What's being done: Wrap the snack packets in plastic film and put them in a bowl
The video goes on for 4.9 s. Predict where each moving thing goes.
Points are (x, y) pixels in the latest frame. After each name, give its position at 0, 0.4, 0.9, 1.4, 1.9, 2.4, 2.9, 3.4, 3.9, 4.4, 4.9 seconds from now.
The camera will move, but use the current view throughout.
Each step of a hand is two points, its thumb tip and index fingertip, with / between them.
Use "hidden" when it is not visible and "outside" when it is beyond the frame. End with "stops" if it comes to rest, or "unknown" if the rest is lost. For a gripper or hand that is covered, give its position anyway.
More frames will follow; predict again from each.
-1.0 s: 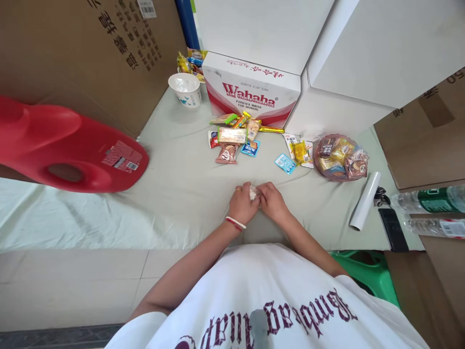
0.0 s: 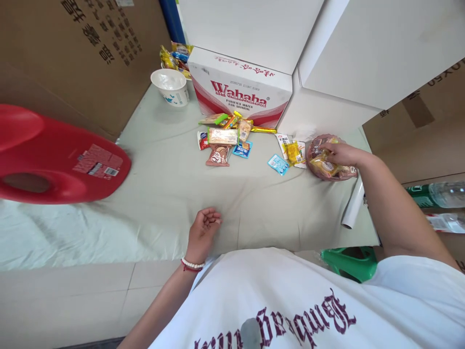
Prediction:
clear plastic film sheet: hidden hidden hidden (305, 137) (253, 202) (243, 209) (246, 213) (253, 208) (244, 218) (236, 218) (249, 205)
left hand: (220, 220)/(214, 211) (223, 219)/(218, 212) (221, 220)/(218, 214) (221, 223)/(219, 217) (257, 209)/(254, 213) (245, 209)/(242, 217) (240, 208)/(238, 219) (238, 207)/(236, 215) (237, 213)/(235, 217) (224, 213)/(222, 216) (211, 208)/(206, 213)
right hand: (330, 154)/(323, 148) (328, 154)/(327, 156) (335, 149)/(334, 148) (299, 139)/(301, 140) (257, 203)/(259, 208) (254, 213)/(253, 216) (252, 211)/(254, 212) (269, 203)/(268, 204) (257, 217)/(257, 208) (253, 213)/(255, 214) (289, 200)/(288, 199)

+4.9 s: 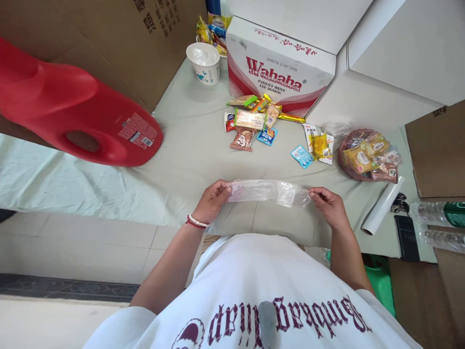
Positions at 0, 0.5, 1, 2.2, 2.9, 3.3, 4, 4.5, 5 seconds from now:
clear plastic film sheet: (269, 192) (276, 201) (272, 202) (268, 184) (267, 181) (276, 179) (276, 196) (275, 196) (276, 185)
left hand: (233, 188)/(227, 193) (243, 192)/(242, 195) (246, 192)/(250, 195) (270, 185)/(263, 185) (249, 164)/(246, 176) (278, 195)/(273, 188) (266, 180)/(260, 192) (264, 178)/(256, 190) (284, 227)/(280, 217)
right hand: (310, 193)/(308, 193) (320, 207)/(315, 209) (258, 188)/(258, 189) (269, 182)/(267, 181) (287, 168)/(287, 171) (292, 167)/(293, 171) (309, 173)/(307, 176) (289, 197)/(292, 203) (291, 193)/(291, 201)

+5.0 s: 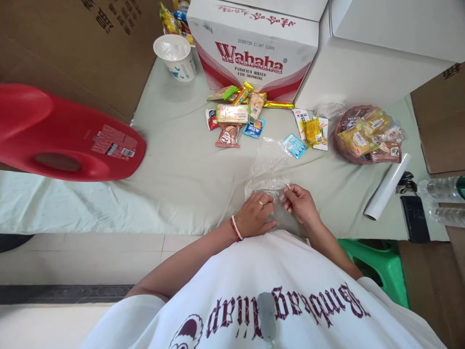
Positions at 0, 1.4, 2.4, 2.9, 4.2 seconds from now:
left hand: (279, 223)/(275, 212) (278, 221)/(276, 212) (276, 208)/(277, 213) (276, 200)/(272, 208) (274, 207)/(273, 209)
right hand: (282, 187)/(285, 195) (285, 204)/(291, 213) (283, 206)/(286, 213) (278, 212)/(280, 216) (283, 209)/(283, 212)

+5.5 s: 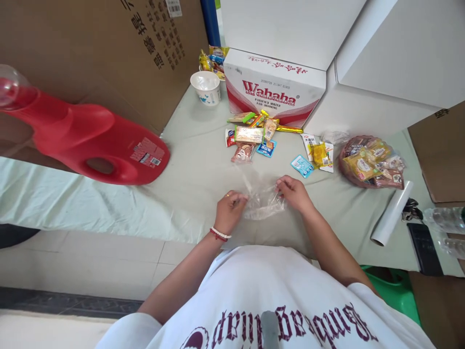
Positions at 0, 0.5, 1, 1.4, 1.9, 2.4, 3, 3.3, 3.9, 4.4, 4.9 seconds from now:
clear plastic film sheet: (262, 197) (256, 203) (269, 199) (264, 204) (266, 204) (263, 201) (273, 205) (270, 204) (269, 208) (268, 207) (262, 206)
brown snack packet: (243, 152) (243, 152) (243, 152) (243, 152) (243, 152) (243, 152) (243, 152) (243, 152) (275, 182) (279, 193) (272, 203)
left hand: (249, 197)/(247, 201) (234, 211)/(230, 196) (250, 196)/(250, 192) (255, 202)/(251, 199) (254, 198)/(251, 199) (234, 186)/(236, 182) (255, 215)/(255, 189) (252, 225)/(255, 190) (254, 225)/(256, 190) (251, 224)/(252, 186) (233, 206)/(246, 191)
right hand: (275, 181)/(276, 187) (284, 194)/(286, 200) (288, 214)/(286, 192) (283, 185)/(279, 187) (281, 181)/(282, 186) (291, 174)/(292, 180) (309, 195)/(310, 190) (263, 164)/(265, 155) (280, 173)/(277, 176) (282, 201)/(273, 184) (279, 221)/(272, 201)

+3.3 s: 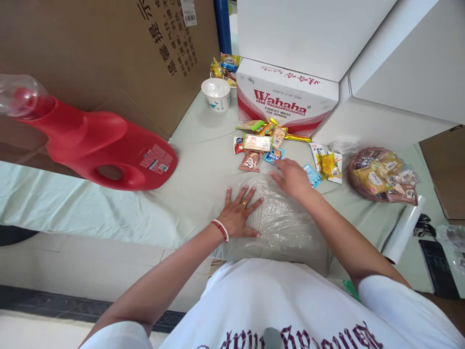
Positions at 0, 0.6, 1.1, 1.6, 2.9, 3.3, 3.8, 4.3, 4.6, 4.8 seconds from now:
clear plastic film sheet: (278, 215) (277, 219) (275, 218) (270, 217) (286, 205) (282, 203) (282, 203) (264, 211) (272, 214) (270, 214)
brown snack packet: (251, 161) (284, 193) (287, 204) (281, 215) (282, 214) (283, 213) (284, 212) (276, 214) stops
left hand: (258, 236)/(262, 199) (260, 235)/(263, 199) (257, 235)/(259, 195) (240, 216)/(254, 201) (259, 237)/(269, 235) (262, 213)/(267, 203) (265, 215)/(284, 209) (241, 203)/(236, 188) (260, 211)/(258, 208) (259, 213)/(257, 214)
right hand: (272, 174)/(273, 165) (290, 184)/(285, 187) (290, 212)/(281, 194) (287, 233)/(280, 212) (299, 200)/(302, 205) (309, 196)/(307, 196) (282, 187)/(280, 187) (287, 222)/(270, 220) stops

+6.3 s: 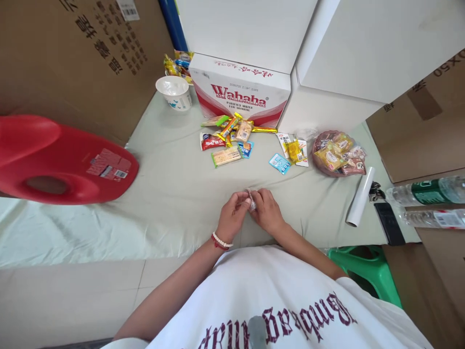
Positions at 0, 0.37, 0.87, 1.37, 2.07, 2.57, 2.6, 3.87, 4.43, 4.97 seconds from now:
clear plastic film sheet: (251, 201) (364, 151) (354, 148) stops
brown snack packet: (251, 201) (364, 151) (354, 148) stops
clear plastic film sheet: hidden hidden hidden (304, 130) (297, 144) (265, 204) (265, 204) (245, 226) (248, 217) (251, 227)
left hand: (250, 198)/(249, 196) (209, 217)/(206, 214) (199, 230)/(198, 227) (201, 231)/(202, 229) (207, 227)/(209, 227) (261, 209)/(258, 200) (261, 209)/(256, 198) (238, 232)/(238, 220) (237, 211)/(234, 215) (233, 211)/(236, 218)
right hand: (251, 207)/(246, 193) (366, 152)/(374, 142) (354, 138)/(355, 132) (310, 128)/(309, 129) (303, 139)/(304, 141) (269, 198)/(272, 201) (269, 199)/(271, 201) (263, 215)/(263, 214) (262, 225)/(262, 227) (265, 215)/(260, 214)

